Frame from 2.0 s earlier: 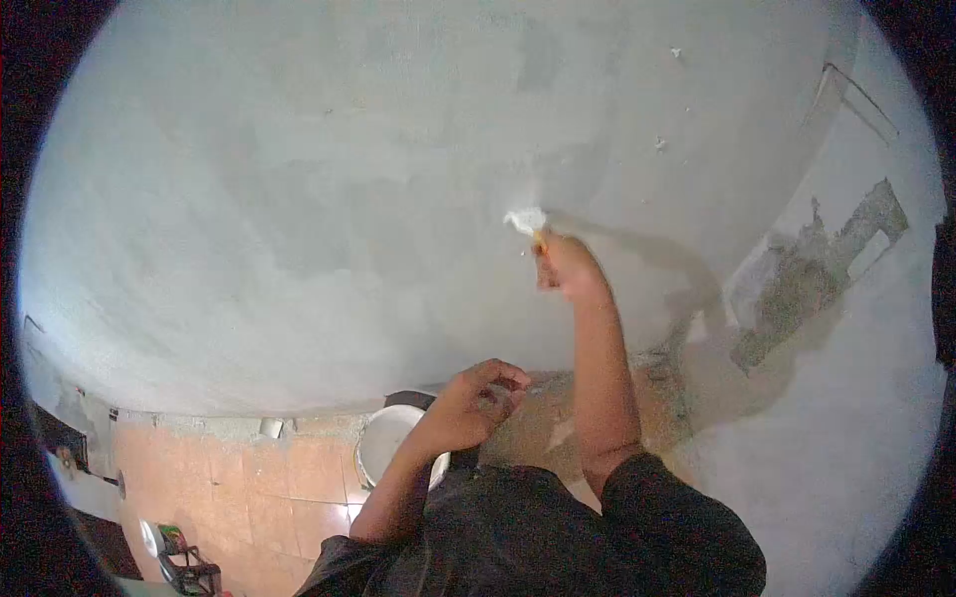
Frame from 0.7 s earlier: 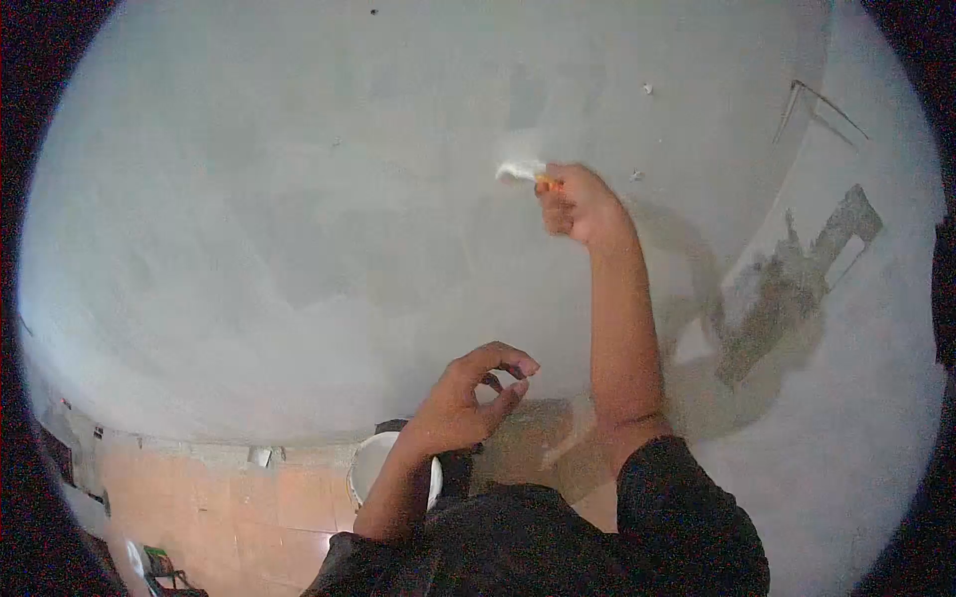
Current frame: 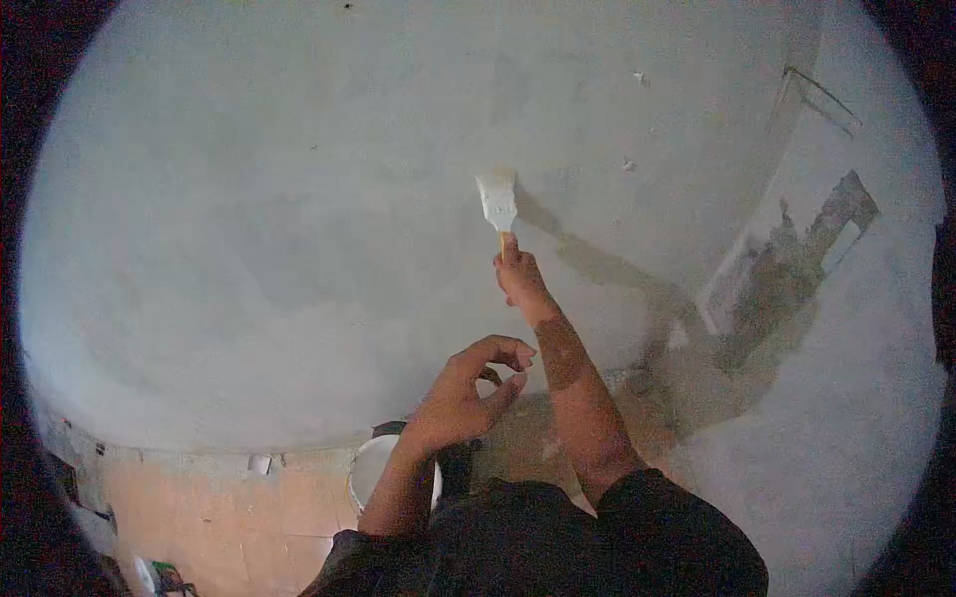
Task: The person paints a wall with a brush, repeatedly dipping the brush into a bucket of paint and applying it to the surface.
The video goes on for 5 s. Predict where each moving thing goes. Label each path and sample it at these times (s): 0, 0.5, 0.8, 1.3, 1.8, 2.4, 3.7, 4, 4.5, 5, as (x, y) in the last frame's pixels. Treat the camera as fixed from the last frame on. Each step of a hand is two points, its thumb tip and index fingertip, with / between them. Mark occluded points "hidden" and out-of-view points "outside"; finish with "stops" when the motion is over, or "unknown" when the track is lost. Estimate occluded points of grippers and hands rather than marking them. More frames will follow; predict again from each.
paintbrush with yellow handle: (502, 216) (517, 295) (543, 156) (520, 242) (524, 248) (528, 86) outside (540, 46) (566, 120) outside
left hand: (518, 380)/(529, 358) (523, 396)/(529, 373) (522, 410)/(534, 391) (536, 392)/(547, 375) (538, 419)/(551, 402) (513, 388)/(526, 371) (520, 400)/(532, 381) (520, 419)/(529, 394) (519, 421)/(535, 397) (504, 398)/(527, 365)
right hand: (505, 231)/(500, 269) (521, 307)/(523, 320) (555, 150)/(555, 178) (524, 251)/(520, 290) (527, 248)/(532, 273) (544, 103)/(536, 151) (589, 45)/(577, 36) (578, 114)/(557, 60) (603, 135)/(594, 128) outside

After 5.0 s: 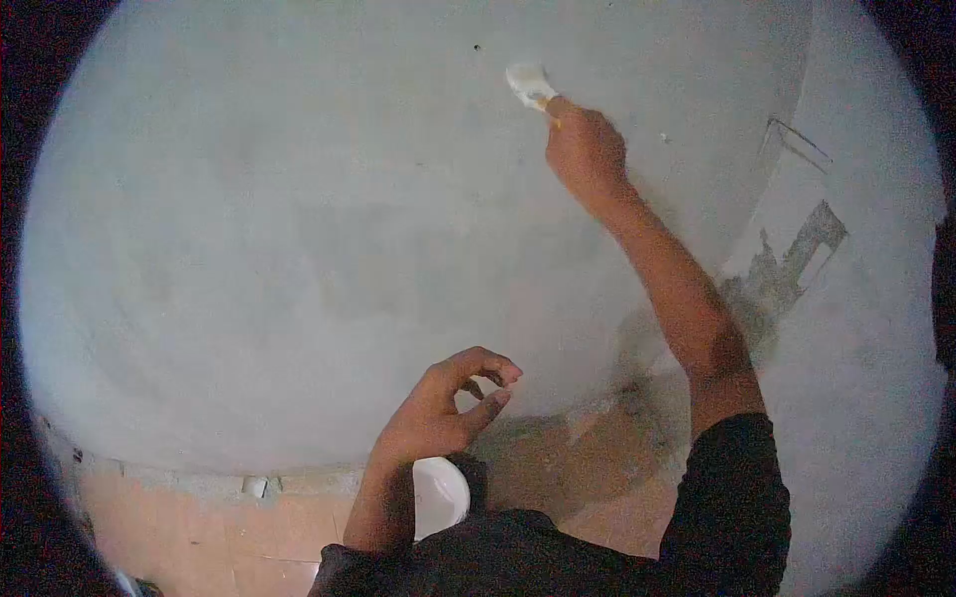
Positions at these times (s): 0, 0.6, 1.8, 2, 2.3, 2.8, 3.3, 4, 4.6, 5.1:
paintbrush with yellow handle: (538, 94) (516, 318) (435, 499) (439, 492) (443, 489) (441, 498) (437, 493) (425, 508) (425, 515) (434, 510)
left hand: (501, 396)/(514, 377) (490, 415)/(498, 398) (385, 513)/(385, 506) (396, 518)/(397, 515) (393, 526)/(396, 522) (388, 535)/(389, 530) (386, 534)/(386, 528) stops
right hand: (560, 126)/(553, 110) (526, 344)/(522, 331) (434, 499)/(437, 502) (436, 493)/(439, 500) (439, 488)/(441, 497) (438, 499)/(438, 504) (435, 505)/(436, 505) (429, 515)/(430, 514) (430, 517)/(433, 517) (435, 507)/(439, 506)

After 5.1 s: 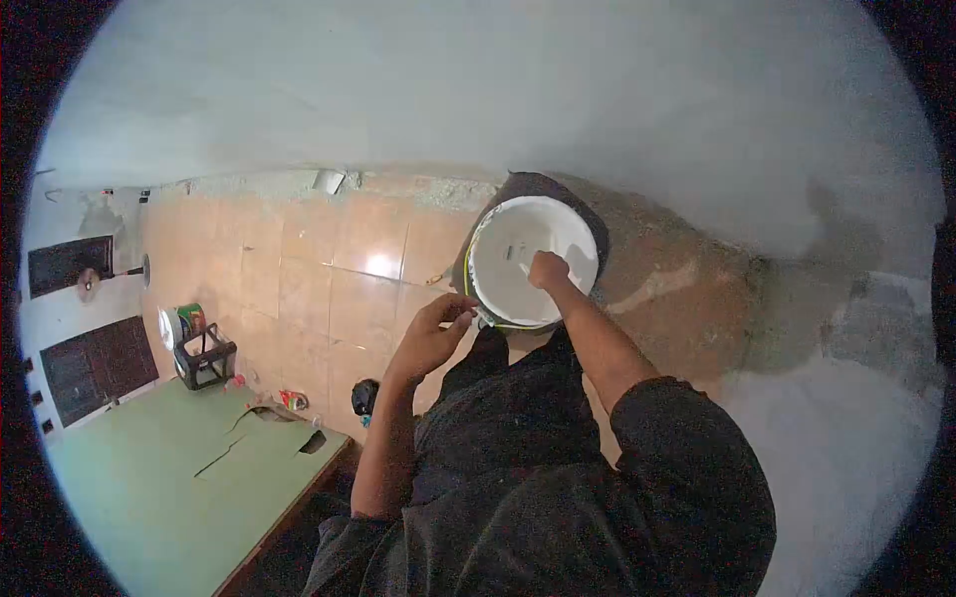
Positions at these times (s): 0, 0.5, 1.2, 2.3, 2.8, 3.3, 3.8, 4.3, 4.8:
paintbrush with yellow handle: (529, 272) (524, 262) (509, 286) (736, 240) (716, 226) (712, 164) (752, 79) (710, 4) (773, 49)
left hand: (472, 314)/(472, 302) (464, 322)/(467, 308) (476, 310)/(479, 296) (655, 237)/(654, 224) (616, 224)/(624, 214) (590, 166)/(600, 160) (602, 171)/(618, 163) (632, 208)/(655, 200) (662, 196)/(698, 180)
right hand: (532, 269)/(537, 269) (522, 281)/(523, 279) (519, 292)/(525, 293) (724, 301)/(722, 286) (711, 265)/(707, 268) (707, 195)/(723, 186) (736, 138)/(763, 111) (687, 74)/(716, 36) (797, 87)/(796, 84)

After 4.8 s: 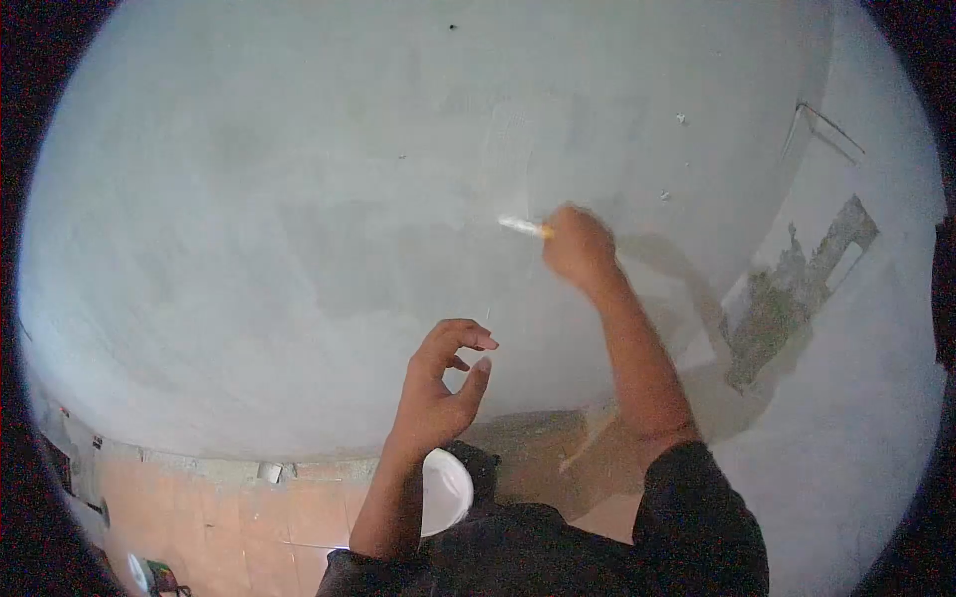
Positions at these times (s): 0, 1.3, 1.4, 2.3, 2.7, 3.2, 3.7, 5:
paintbrush with yellow handle: (530, 228) (517, 291) (515, 261) (512, 297) (524, 216) (527, 33) (510, 146) (493, 175)
left hand: (483, 366)/(490, 345) (486, 365)/(493, 345) (481, 359)/(488, 339) (496, 363)/(504, 343) (497, 358)/(504, 339) (492, 352)/(497, 333) (482, 367)/(489, 347) (470, 392)/(479, 371)
right hand: (556, 238)/(556, 236) (521, 301)/(526, 312) (518, 268)/(526, 276) (514, 304)/(506, 323) (529, 219)/(528, 231) (545, 47)/(558, 62) (531, 185)/(528, 175) (506, 211)/(508, 204)

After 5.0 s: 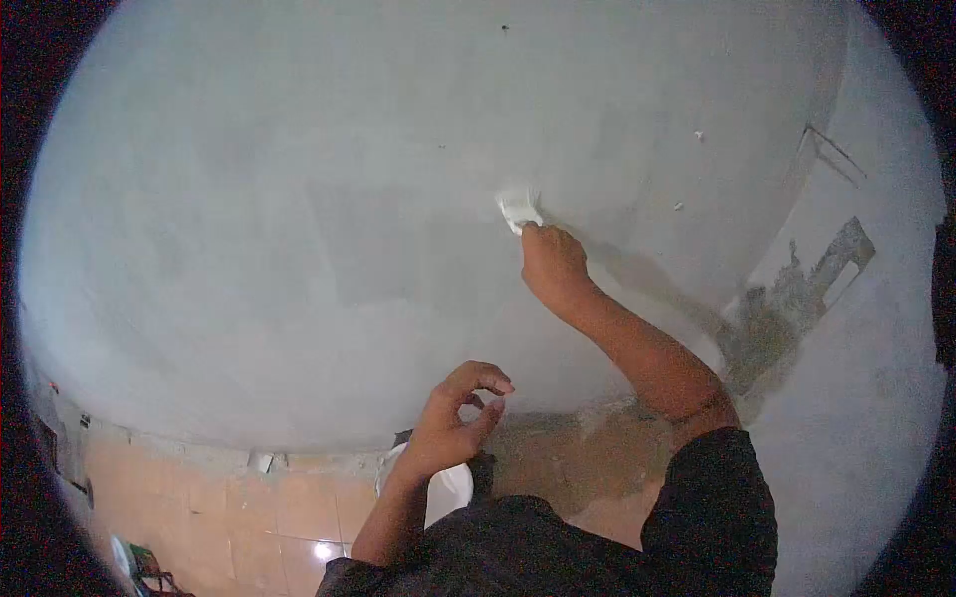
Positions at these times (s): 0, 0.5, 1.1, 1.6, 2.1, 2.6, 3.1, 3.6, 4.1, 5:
paintbrush with yellow handle: (524, 216) (551, 135) (531, 263) (532, 313) (570, 203) (550, 312) (582, 239) (548, 270) (541, 320) (509, 301)
left hand: (497, 405)/(508, 388) (509, 417)/(519, 401) (532, 410)/(543, 394) (539, 414)/(546, 398) (558, 410)/(565, 396) (576, 392)/(585, 375) (585, 386)/(591, 372) (576, 392)/(580, 378) (577, 397)/(581, 381) (562, 396)/(571, 379)
right hand: (532, 250)/(534, 243) (579, 150)/(585, 144) (535, 295)/(540, 283) (533, 322)/(534, 332) (577, 219)/(575, 235) (553, 322)/(541, 345) (588, 235)/(581, 261) (550, 283)/(544, 310) (542, 322)/(542, 344) (508, 326)/(504, 344)

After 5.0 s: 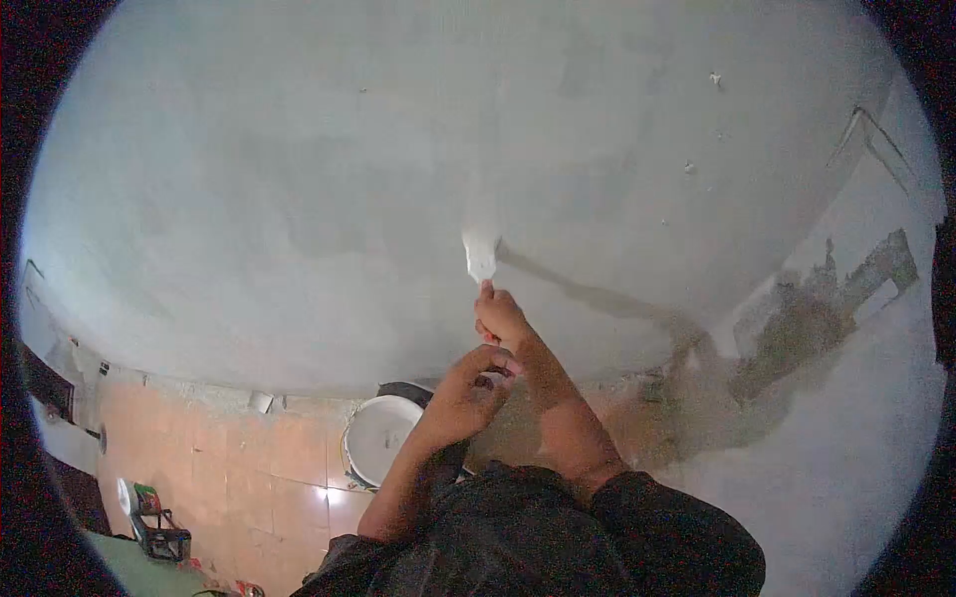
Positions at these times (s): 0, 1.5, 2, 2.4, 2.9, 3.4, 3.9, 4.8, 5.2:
paintbrush with yellow handle: (482, 266) (483, 220) (475, 161) outside (481, 198) (471, 5) (463, 49) outside (461, 117)
left hand: (502, 388)/(514, 370) (429, 409)/(438, 395) (405, 404)/(419, 392) (373, 325)/(380, 300) (370, 313)/(375, 286) (370, 354)/(374, 332) (399, 352)/(405, 327) (378, 380)/(384, 359) (389, 370)/(398, 347)
right hand: (477, 293)/(472, 313) (487, 259)/(493, 237) (503, 161)/(508, 154) outside (488, 228)/(493, 217) outside (470, 103)/(476, 76) outside (468, 167)/(475, 143)

